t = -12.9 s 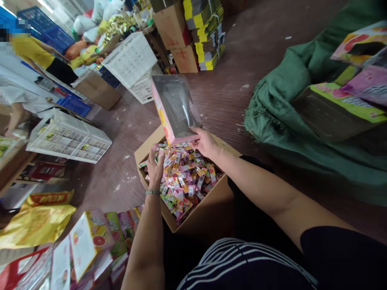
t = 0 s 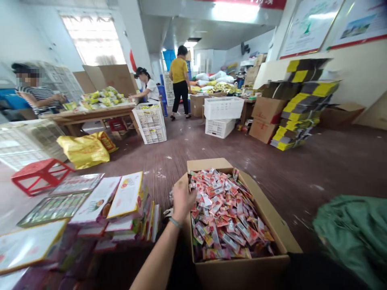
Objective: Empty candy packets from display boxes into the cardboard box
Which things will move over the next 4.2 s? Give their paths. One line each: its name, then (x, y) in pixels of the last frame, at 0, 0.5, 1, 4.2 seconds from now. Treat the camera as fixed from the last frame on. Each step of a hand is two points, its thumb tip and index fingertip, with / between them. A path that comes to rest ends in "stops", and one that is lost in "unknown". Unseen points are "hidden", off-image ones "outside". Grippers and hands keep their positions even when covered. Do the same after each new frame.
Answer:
yellow and pink grapefruit display box: (128, 196) (132, 192) (168, 179) (214, 179)
left hand: (193, 190)/(186, 182) (144, 194)/(125, 194) (168, 185)/(164, 174) (211, 170)/(211, 172)

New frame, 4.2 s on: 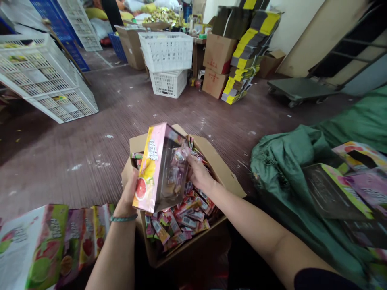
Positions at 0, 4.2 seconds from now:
yellow and pink grapefruit display box: (161, 168) outside
right hand: (185, 155)/(184, 160) outside

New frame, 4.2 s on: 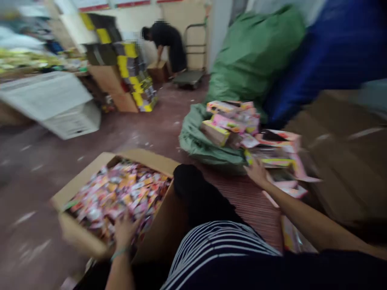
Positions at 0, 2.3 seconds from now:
right hand: (245, 165)/(250, 157) (131, 202)/(123, 195)

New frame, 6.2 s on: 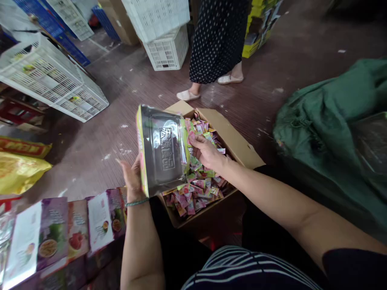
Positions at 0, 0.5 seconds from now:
green candy display box: (162, 151) (107, 167)
left hand: (119, 158)/(147, 148) (104, 177)/(105, 175)
right hand: (184, 136)/(190, 141) (176, 173)/(167, 160)

